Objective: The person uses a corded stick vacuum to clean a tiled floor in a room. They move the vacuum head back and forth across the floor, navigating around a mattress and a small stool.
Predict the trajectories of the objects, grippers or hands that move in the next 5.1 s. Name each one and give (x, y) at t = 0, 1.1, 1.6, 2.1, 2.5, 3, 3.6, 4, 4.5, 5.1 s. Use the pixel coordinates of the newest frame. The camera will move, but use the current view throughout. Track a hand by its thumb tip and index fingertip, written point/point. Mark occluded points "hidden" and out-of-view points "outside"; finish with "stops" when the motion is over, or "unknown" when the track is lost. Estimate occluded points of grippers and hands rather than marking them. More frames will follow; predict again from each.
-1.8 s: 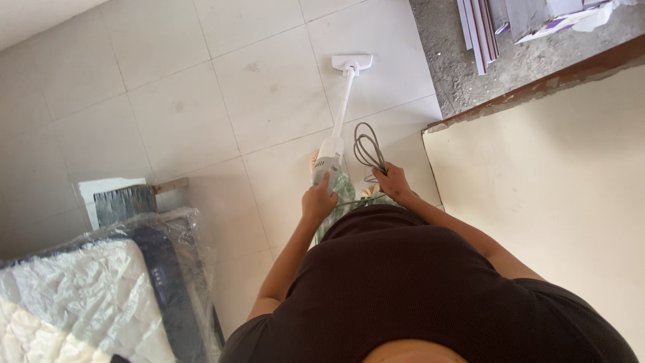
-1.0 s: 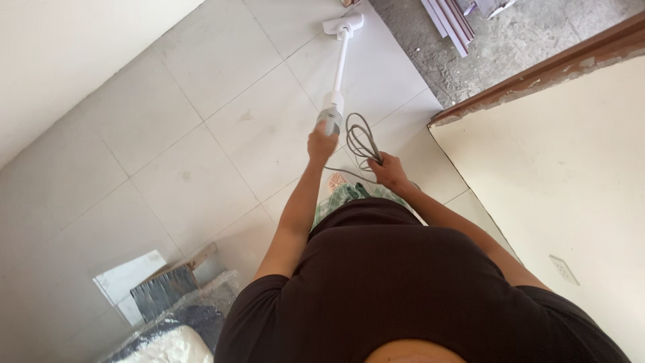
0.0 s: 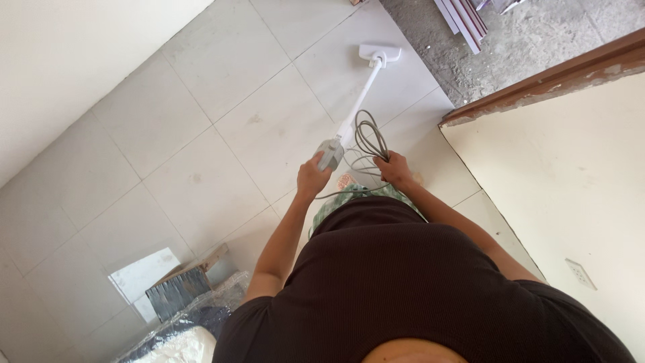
white and gray stick vacuum: (350, 121) (386, 68) (389, 54) (385, 57) (383, 50) (381, 31) (333, 9) outside outside outside
coiled gray power cord: (370, 137) (415, 76) (425, 68) (415, 71) (425, 57) (413, 54) (367, 29) (338, 1) outside outside
left hand: (327, 169)/(321, 152) (389, 121)/(372, 111) (392, 112)/(378, 97) (396, 110)/(379, 98) (395, 103)/(377, 91) (401, 81)/(382, 69) (333, 61)/(317, 58) (287, 28)/(275, 19) (286, 43)/(279, 26) (286, 30)/(275, 12)
right hand: (375, 158)/(379, 165) (428, 95)/(435, 102) (439, 87)/(447, 93) (433, 87)/(440, 92) (440, 76)/(448, 82) (427, 71)/(436, 78) (379, 45)/(387, 53) (343, 23)/(350, 33) (309, 14)/(317, 23) (320, 6)/(327, 15)

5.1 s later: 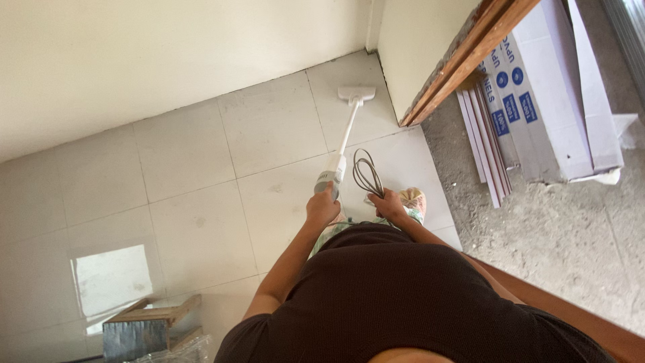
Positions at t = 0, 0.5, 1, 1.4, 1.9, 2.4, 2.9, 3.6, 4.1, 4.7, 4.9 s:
white and gray stick vacuum: (342, 153) (374, 150) (375, 189) (373, 170) (351, 160) (320, 181) (297, 163) (307, 98) (321, 115) (275, 95) (257, 98)
coiled gray power cord: (367, 174) (402, 153) (400, 164) (404, 162) (386, 152) (340, 161) (327, 149) (342, 80) (332, 99) (306, 97) (283, 96)
left hand: (333, 203)/(329, 181) (384, 199)/(370, 179) (398, 236)/(378, 224) (406, 203)/(379, 195) (379, 185)/(356, 173) (351, 221)/(330, 209) (319, 199)/(307, 190) (333, 130)/(318, 127) (359, 137)/(342, 143) (307, 105)/(290, 109) (285, 118)/(270, 123)
right hand: (370, 194)/(373, 201) (411, 171)/(420, 176) (417, 180)/(424, 182) (419, 174)/(425, 176) (401, 169)/(408, 172) (355, 175)/(360, 178) (339, 164)/(346, 168) (359, 94)/(367, 98) (351, 102)/(359, 102) (325, 100)/(332, 101) (301, 100)/(310, 100)

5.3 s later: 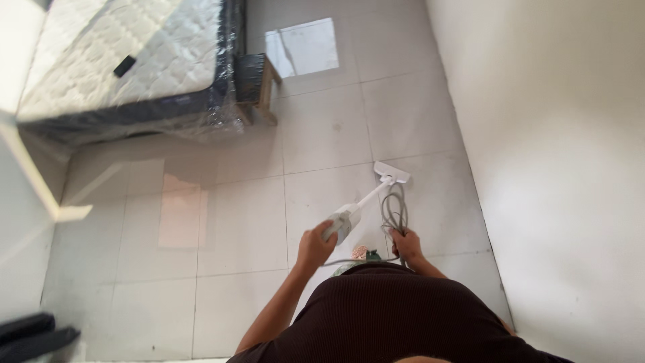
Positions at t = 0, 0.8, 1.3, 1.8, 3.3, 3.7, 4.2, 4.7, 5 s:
white and gray stick vacuum: (359, 206) (386, 239) (388, 233) (360, 185) (304, 183) (305, 151) (323, 115) (332, 89) (336, 83)
coiled gray power cord: (395, 210) (415, 224) (421, 224) (396, 195) (331, 166) (331, 150) (351, 118) (361, 77) (369, 70)
left hand: (332, 235)/(330, 221) (385, 289)/(367, 273) (399, 287)/(383, 273) (365, 229)/(354, 212) (304, 223)/(294, 210) (312, 184)/(302, 170) (331, 151)/(320, 142) (342, 120)/(328, 112) (347, 117)/(334, 110)
right hand: (391, 230)/(392, 238) (421, 243)/(430, 251) (430, 244)/(437, 251) (400, 213)/(405, 221) (337, 182)/(341, 189) (336, 163)/(341, 170) (357, 132)/(362, 139) (369, 90)/(374, 96) (376, 83)/(380, 89)

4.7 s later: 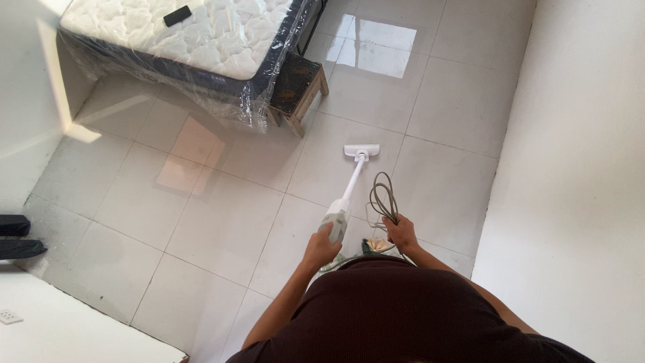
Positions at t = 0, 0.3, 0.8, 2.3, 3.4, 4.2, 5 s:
white and gray stick vacuum: (345, 200) (355, 187) (358, 167) (317, 87) (380, 74) (433, 72) (451, 19)
coiled gray power cord: (383, 198) (396, 193) (402, 188) (342, 101) (402, 96) (473, 88) (471, 48)
left hand: (337, 243)/(329, 221) (348, 234)/(340, 214) (350, 206)/(341, 191) (296, 120)/(297, 106) (354, 101)/(359, 90) (411, 102)/(410, 91) (429, 47)/(431, 35)
right hand: (384, 217)/(387, 226) (396, 213)/(398, 221) (400, 206)/(401, 215) (336, 117)/(337, 126) (392, 108)/(390, 117) (464, 102)/(462, 112) (461, 59)/(457, 68)

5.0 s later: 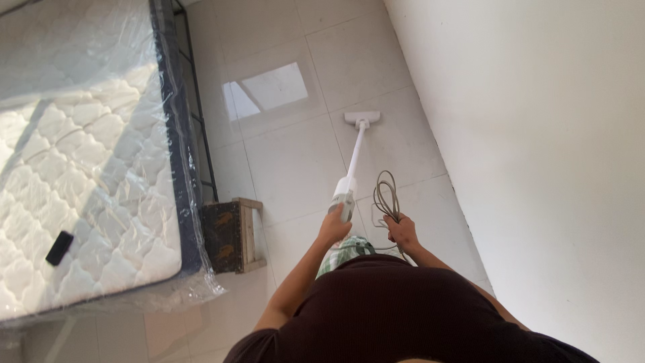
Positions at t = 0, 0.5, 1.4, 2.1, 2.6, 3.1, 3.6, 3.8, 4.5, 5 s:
white and gray stick vacuum: (350, 177) (333, 180) (408, 144) (452, 151) (441, 118) (443, 111) (406, 39) (394, 24) (362, 10) outside
coiled gray power cord: (387, 196) (360, 174) (453, 134) (462, 140) (477, 130) (478, 119) (459, 77) (447, 44) (397, 23) outside
left hand: (348, 222)/(341, 199) (323, 229)/(319, 207) (418, 191)/(402, 171) (467, 199)/(445, 182) (454, 158)/(436, 145) (453, 149)/(432, 140) (413, 69)/(401, 63) (400, 55)/(389, 48) (363, 44)/(355, 36) (361, 13)/(355, 5)
right hand: (386, 214)/(387, 221) (363, 193)/(365, 200) (458, 156)/(462, 164) (471, 157)/(475, 163) (485, 148)/(487, 156) (484, 135)/(486, 144) (462, 92)/(463, 102) (447, 60)/(449, 71) (402, 35)/(404, 44) (396, 8)/(398, 18)

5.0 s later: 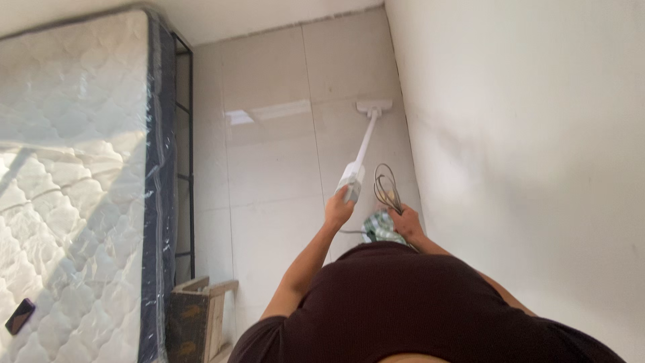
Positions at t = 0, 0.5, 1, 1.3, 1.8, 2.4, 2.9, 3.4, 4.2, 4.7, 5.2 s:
white and gray stick vacuum: (359, 162) (359, 152) (382, 101) (380, 106) (383, 89) (356, 27) (344, 9) outside outside outside outside
coiled gray power cord: (387, 189) (392, 146) (422, 122) (427, 126) (415, 113) (402, 60) (372, 35) (371, 20) outside (349, 4) outside
left hand: (350, 200)/(346, 183) (359, 196)/(353, 181) (394, 136)/(388, 124) (391, 145)/(384, 132) (400, 129)/(393, 115) (363, 58)/(351, 51) (351, 41)/(339, 34) (353, 25)/(343, 18) (349, 3)/(336, 2) (351, 7)/(336, 10) outside
right hand: (389, 209)/(390, 215) (397, 163)/(399, 170) (425, 139)/(428, 149) (430, 140)/(433, 150) (419, 130)/(424, 138) (404, 75)/(408, 85) (378, 46)/(383, 56) (381, 30)/(388, 38) (374, 0)/(381, 8) (363, 4)/(369, 11) outside/(370, 2)

